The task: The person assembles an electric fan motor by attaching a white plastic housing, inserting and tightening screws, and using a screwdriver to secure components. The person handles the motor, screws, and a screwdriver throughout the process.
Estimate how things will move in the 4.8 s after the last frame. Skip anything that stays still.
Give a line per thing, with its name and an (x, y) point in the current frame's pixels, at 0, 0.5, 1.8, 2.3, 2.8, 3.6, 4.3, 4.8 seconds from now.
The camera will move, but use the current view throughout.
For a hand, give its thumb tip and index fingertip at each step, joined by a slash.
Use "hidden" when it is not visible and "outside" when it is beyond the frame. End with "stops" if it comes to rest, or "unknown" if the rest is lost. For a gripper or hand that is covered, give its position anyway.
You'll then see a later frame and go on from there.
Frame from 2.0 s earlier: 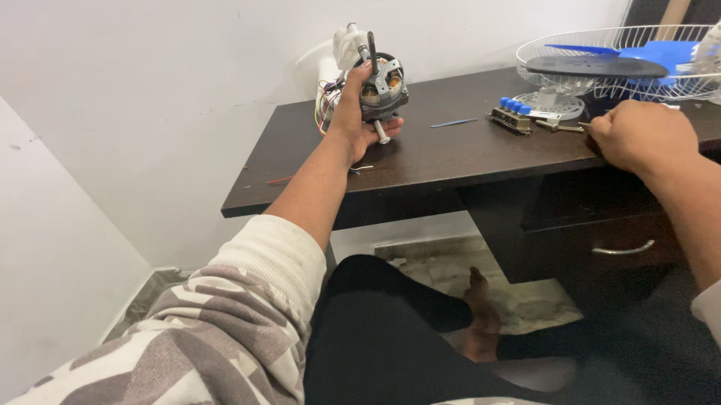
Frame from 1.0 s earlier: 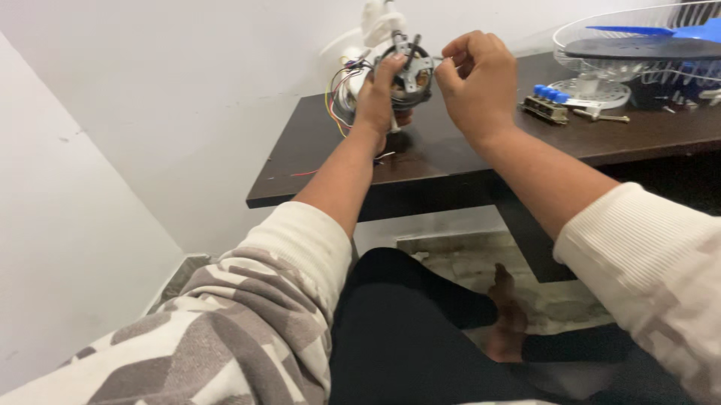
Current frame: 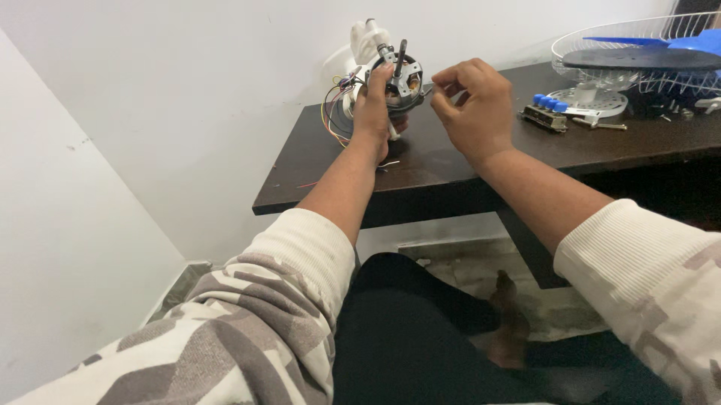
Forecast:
electric fan motor: (400, 83) (399, 84) (406, 87) (410, 85) (411, 84) (392, 82) (385, 86) (392, 88)
left hand: (387, 64)/(395, 78) (387, 64)/(400, 81) (396, 66)/(404, 83) (394, 63)/(411, 86) (395, 63)/(414, 88) (357, 69)/(402, 80) (354, 79)/(418, 81) (359, 80)/(412, 83)

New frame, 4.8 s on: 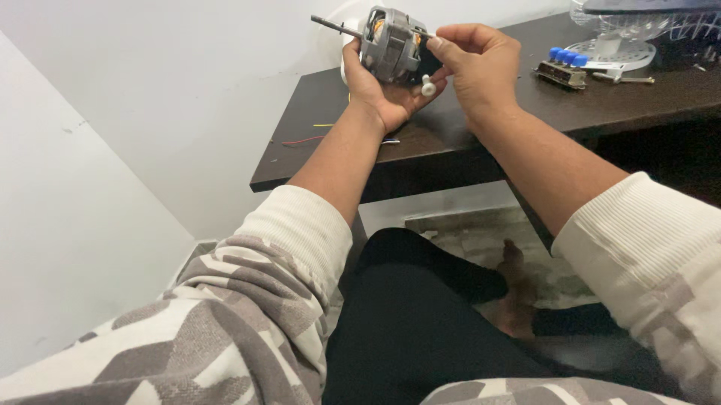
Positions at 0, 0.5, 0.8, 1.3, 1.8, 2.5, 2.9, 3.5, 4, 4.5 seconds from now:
electric fan motor: (393, 46) (399, 44) (397, 44) (394, 46) (399, 42) (421, 41) (430, 42) (432, 48) (435, 57) (440, 57)
long metal screw: (424, 35) (430, 35) (430, 35) (426, 37) (446, 32) (458, 41) (458, 43) (457, 52) (453, 61) (459, 81)
left hand: (357, 39)/(416, 39) (361, 34)/(421, 36) (360, 30)/(420, 37) (360, 39)/(422, 40) (368, 20)/(410, 47) (402, 16)/(417, 52) (416, 18)/(420, 60) (421, 18)/(422, 60) (438, 32)/(411, 58) (448, 34)/(397, 44)
right hand: (432, 41)/(436, 35) (438, 44)/(441, 38) (436, 46)/(442, 40) (437, 42)/(439, 38) (460, 28)/(462, 24) (476, 35)/(476, 29) (470, 45)/(469, 33) (466, 56)/(464, 51) (455, 59)/(475, 77) (466, 79)/(474, 71)

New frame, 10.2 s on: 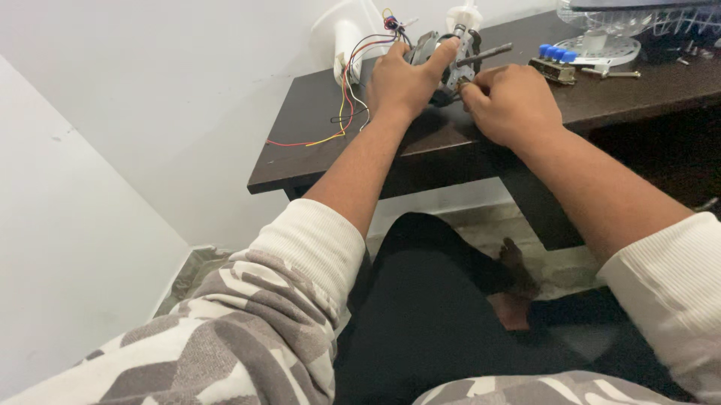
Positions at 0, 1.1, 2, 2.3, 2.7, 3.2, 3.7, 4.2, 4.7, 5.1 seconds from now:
electric fan motor: (446, 68) (448, 70) (434, 54) (423, 57) (418, 64) (420, 53) stops
long metal screw: (457, 96) hidden (451, 75) (450, 61) (447, 43) (444, 22) stops
left hand: (454, 51)/(410, 53) (457, 54)/(406, 48) (417, 21)/(419, 66) (405, 14)/(427, 50) (384, 18)/(427, 55) (395, 6)/(408, 45) outside/(353, 11) (444, 18)/(434, 23) (451, 21)/(440, 14) outside
right hand: (466, 94)/(477, 95) (465, 95)/(479, 95) (450, 88)/(462, 78) (436, 48)/(439, 49) (420, 37)/(434, 41) (403, 88)/(433, 21) (400, 85)/(438, 22) (397, 87)/(429, 18) (398, 88)/(434, 20) (398, 89)/(432, 29)

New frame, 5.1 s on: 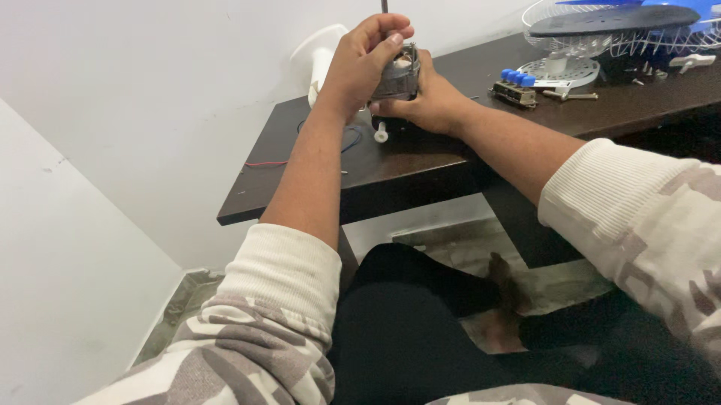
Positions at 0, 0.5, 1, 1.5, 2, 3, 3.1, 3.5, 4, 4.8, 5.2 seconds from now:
left hand: (404, 30)/(408, 24) (417, 54)/(422, 50) (427, 59)/(415, 64) (427, 56)/(416, 55) (429, 60)/(415, 55) (416, 53)/(421, 43) (424, 54)/(418, 47) (413, 44)/(422, 42) (413, 46)/(421, 40) (426, 58)/(413, 54) (423, 53)/(419, 52)
right hand: (376, 113)/(407, 56) (378, 113)/(405, 53) (381, 114)/(393, 61) (379, 110)/(391, 57) (381, 113)/(393, 60) (384, 111)/(412, 52) (382, 112)/(409, 48) (383, 113)/(411, 60) (382, 113)/(410, 59) (382, 110)/(397, 59) (376, 117)/(403, 51)

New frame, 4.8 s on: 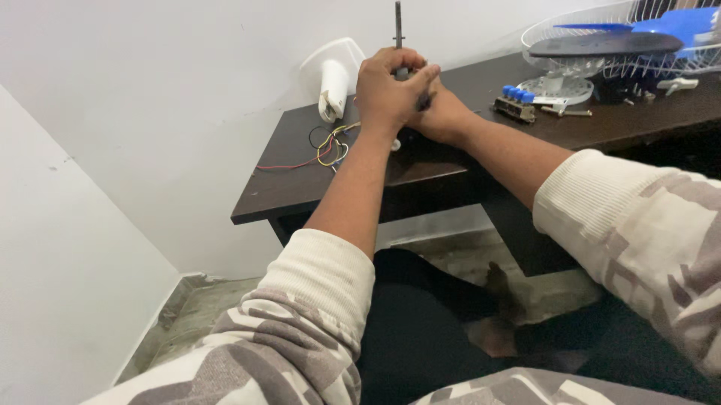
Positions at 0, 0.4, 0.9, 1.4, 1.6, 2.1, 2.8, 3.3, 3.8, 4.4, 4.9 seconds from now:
left hand: (433, 70)/(419, 67) (429, 66)/(425, 65) (428, 63)/(429, 61) (426, 64)/(427, 62) (429, 69)/(412, 67) (422, 69)/(423, 59) (432, 68)/(415, 68) (434, 72)/(411, 58) (425, 69)/(413, 51) (430, 74)/(410, 76) (434, 75)/(414, 74)
right hand: (388, 118)/(404, 70) (382, 125)/(409, 63) (384, 120)/(400, 70) (385, 127)/(413, 74) (385, 129)/(418, 70) (384, 131)/(416, 76) (386, 126)/(418, 63) (385, 129)/(400, 76) (384, 129)/(411, 70) (387, 126)/(408, 71) (385, 123)/(408, 64)

